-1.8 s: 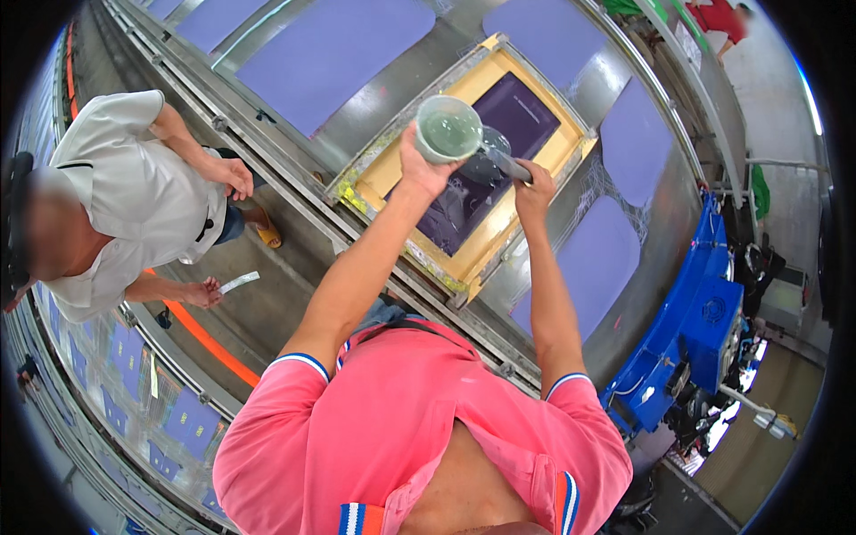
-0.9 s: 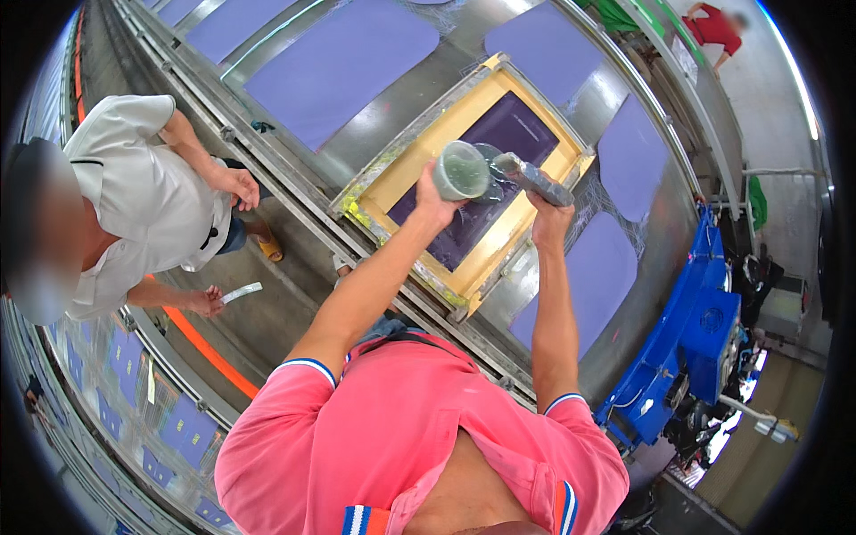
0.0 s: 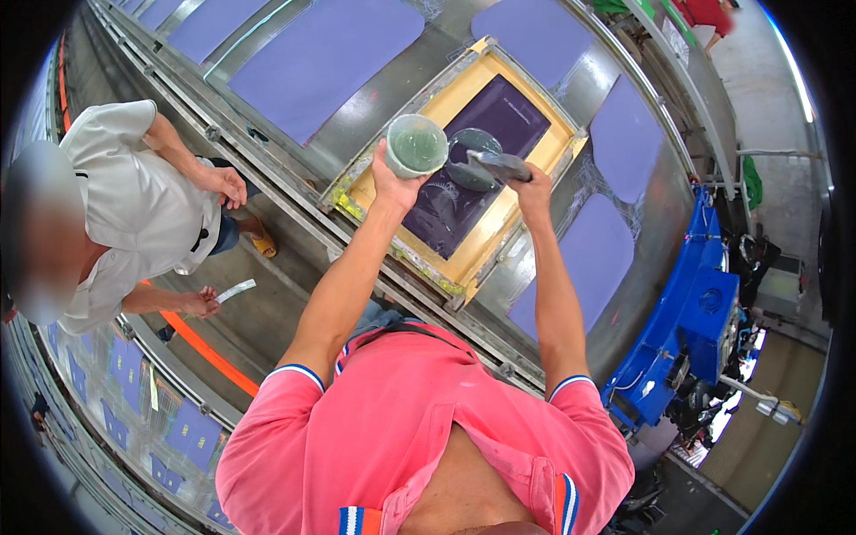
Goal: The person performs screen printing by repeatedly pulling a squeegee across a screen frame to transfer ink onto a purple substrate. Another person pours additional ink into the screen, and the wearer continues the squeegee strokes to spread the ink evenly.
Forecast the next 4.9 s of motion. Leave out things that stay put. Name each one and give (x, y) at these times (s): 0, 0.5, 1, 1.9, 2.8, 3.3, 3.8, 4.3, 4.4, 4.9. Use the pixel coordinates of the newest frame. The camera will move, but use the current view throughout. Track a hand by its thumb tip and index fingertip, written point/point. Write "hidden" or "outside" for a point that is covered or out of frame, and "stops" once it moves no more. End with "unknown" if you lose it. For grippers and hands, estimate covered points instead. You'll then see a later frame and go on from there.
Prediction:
translucent plastic ink cup: (415, 146) (452, 149) (408, 144) (452, 150) (382, 131) (253, 165) (232, 178) (195, 168) (201, 158) (174, 264)
gray squeegee: (499, 166) (507, 167) (463, 169) (513, 167) (491, 177) (518, 175) (511, 186) (484, 164) (494, 161) (466, 182)
left hand: (382, 141)/(408, 130) (420, 142)/(443, 134) (375, 142)/(400, 130) (413, 135)/(445, 126) (346, 120)/(379, 113) (227, 181)/(244, 153) (214, 199)/(226, 170) (201, 176)/(210, 158) (216, 183)/(229, 164) (455, 223)/(451, 216)
right hand: (507, 181)/(508, 163) (507, 176)/(513, 160) (486, 176)/(477, 162) (525, 177)/(529, 163) (503, 185)/(504, 173) (511, 184)/(519, 177) (506, 191)/(515, 184) (484, 178)/(498, 173) (493, 184)/(501, 181) (483, 189)/(479, 183)

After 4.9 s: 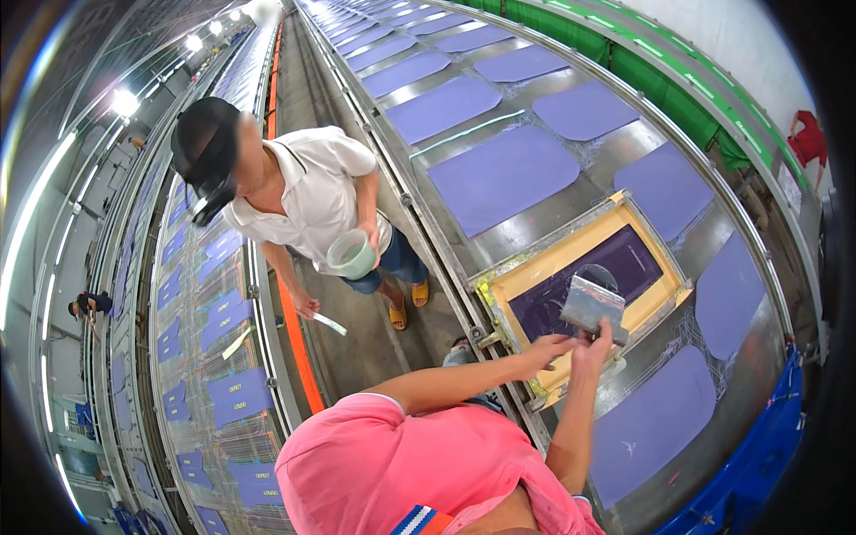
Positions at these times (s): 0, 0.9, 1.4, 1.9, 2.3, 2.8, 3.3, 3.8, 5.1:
gray squeegee: (594, 309) (580, 249) (596, 298) (655, 248) (606, 284) (545, 343) (548, 334) (544, 334) (540, 334)
yellow and purple printing screen frame: (586, 292) (586, 292) (586, 292) (586, 292) (586, 292) (611, 302) (607, 299) (602, 296) (611, 287)
left hand: (574, 334)/(573, 332) (573, 262)/(581, 253) (586, 298)/(602, 299) (659, 246)/(664, 248) (602, 282)/(610, 288) (532, 342)/(541, 337) (544, 326)/(546, 326) (537, 325)/(544, 327) (532, 318)/(543, 326)
right hand: (604, 318)/(603, 314) (623, 371)/(624, 373) (630, 367)/(629, 369) (620, 378)/(621, 377) (625, 372)/(623, 371) (638, 381)/(637, 379) (637, 379)/(636, 379) (632, 369)/(631, 375) (550, 345)/(551, 344)

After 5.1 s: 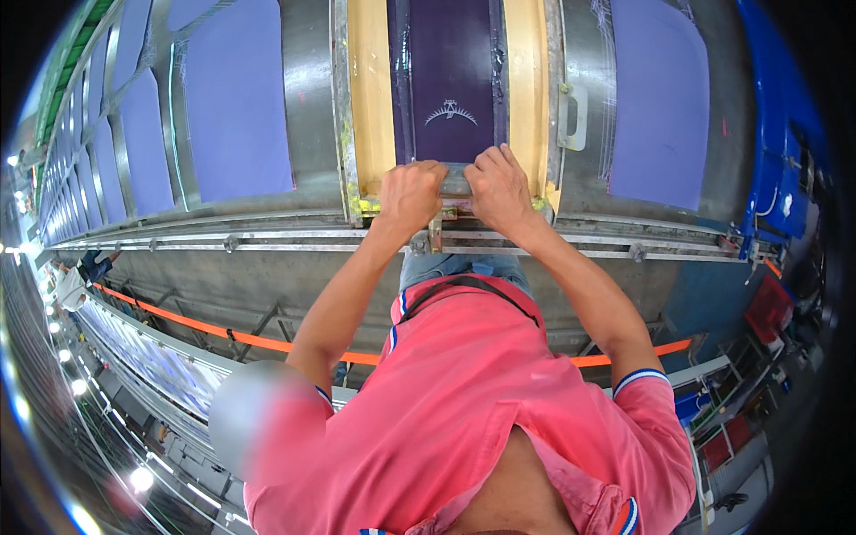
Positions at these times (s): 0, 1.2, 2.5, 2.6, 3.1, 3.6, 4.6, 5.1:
gray squeegee: (455, 181) (450, 74) (260, 182) (254, 186) (260, 196) (252, 26) (254, 171) outside
yellow and purple printing screen frame: (448, 64) (448, 64) (244, 101) (239, 104) (247, 99) (254, 99) stops
left hand: (428, 180)/(445, 168) (418, 78)/(436, 69) (244, 189)/(255, 173) (237, 190)/(248, 175) (254, 211)/(257, 195) (237, 38)/(247, 28) (240, 172)/(250, 163) outside
right hand: (477, 177)/(475, 174) (471, 73)/(470, 72) (370, 72)/(379, 78) (358, 75)/(368, 81) (352, 71)/(363, 73) (264, 25)/(277, 1) (267, 170)/(264, 165) outside

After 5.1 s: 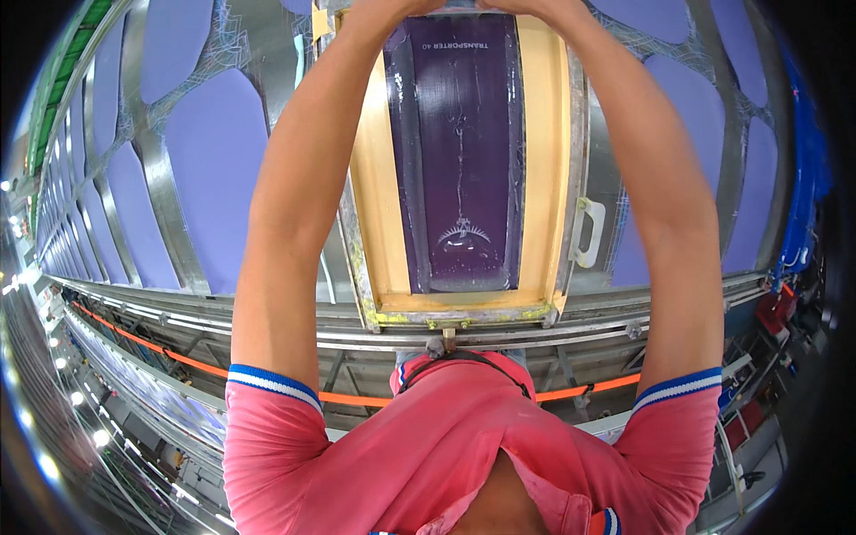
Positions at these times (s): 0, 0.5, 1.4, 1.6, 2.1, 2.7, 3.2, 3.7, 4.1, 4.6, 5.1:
gray squeegee: (460, 5) (465, 228) (373, 294) (287, 281) (281, 290) (233, 67) (247, 132) (259, 228) (241, 56) (265, 248) (277, 282)
yellow and purple printing screen frame: (457, 156) (457, 156) (347, 158) (266, 171) (258, 176) (251, 185) (251, 185) (251, 185) (251, 185) (251, 185) (258, 175)
left hand: outside (438, 224)/(454, 211) (345, 294)/(356, 283) (272, 287)/(281, 273) (271, 298)/(274, 284) (229, 72)/(239, 61) (227, 146)/(240, 133) (241, 233)/(255, 219) (216, 54)/(220, 51) (248, 254)/(257, 241) (262, 287)/(269, 278)
right hand: outside (491, 218)/(485, 211) (517, 161)/(512, 171) (395, 160)/(400, 166) (371, 158)/(383, 158) (229, 66)/(240, 48) (262, 135)/(267, 128) (275, 232)/(274, 224) (255, 38)/(261, 34) (279, 251)/(276, 244) (364, 165)/(386, 162)

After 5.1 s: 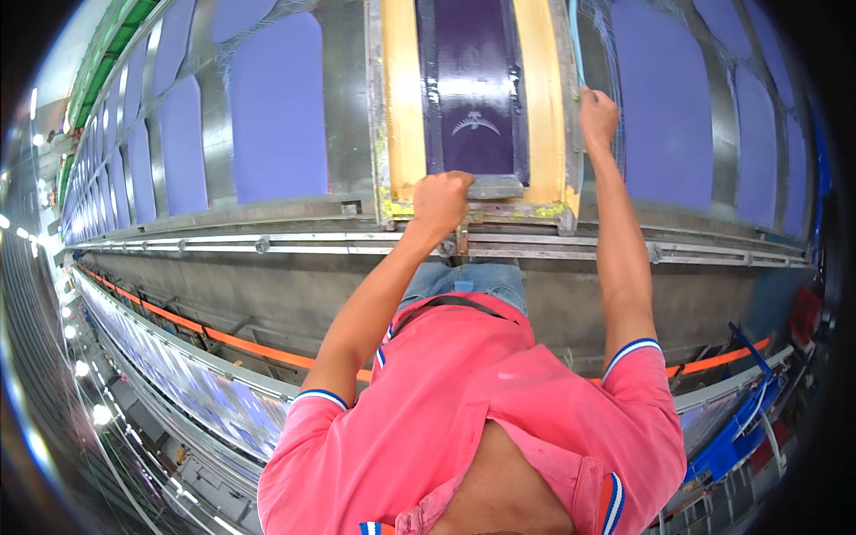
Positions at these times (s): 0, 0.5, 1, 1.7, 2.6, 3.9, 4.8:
gray squeegee: (481, 187) (341, 188) (300, 206) (294, 15) (298, 188) (300, 192) (209, 203)
yellow and purple printing screen frame: (471, 79) (328, 83) (303, 103) (301, 108) (301, 108) (301, 108) (212, 131)
left hand: (459, 192)/(469, 183) (321, 198)/(333, 180) (291, 214)/(292, 208) (286, 25)/(295, 15) (283, 189)/(296, 179) (284, 196)/(293, 184) (195, 212)/(202, 199)
right hand: (585, 89)/(592, 95) (445, 72)/(450, 85) (399, 87)/(409, 95) (289, 10)/outside (313, 183)/(310, 179) (315, 153)/(326, 134) (251, 120)/(260, 121)

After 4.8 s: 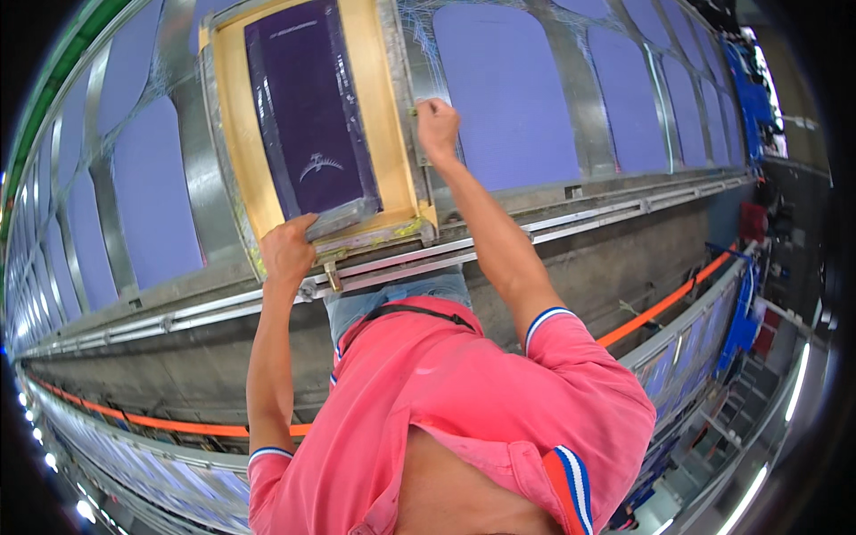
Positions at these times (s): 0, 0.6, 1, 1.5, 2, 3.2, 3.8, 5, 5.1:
gray squeegee: (334, 219) (317, 217) (296, 42) (297, 31) (324, 230) (318, 208) (327, 237) (185, 272) (178, 241)
yellow and purple printing screen frame: (308, 118) (307, 123) (309, 132) (309, 132) (309, 132) (309, 132) (301, 122) (159, 186) (159, 186)
left hand: (303, 237)/(315, 215) (300, 232)/(305, 215) (277, 54)/(286, 43) (272, 30)/(273, 29) (303, 234)/(315, 218) (298, 215)/(311, 198) (304, 249)/(312, 229) (180, 283)/(179, 271) (171, 253)/(172, 240)
right hand: (423, 100)/(423, 105) (412, 103)/(415, 108) (346, 22)/(356, 10) (316, 24)/(318, 23) (340, 222)/(337, 216) (336, 203)/(333, 194) (421, 88)/(421, 104) (247, 145)/(261, 154) (247, 149)/(264, 149)

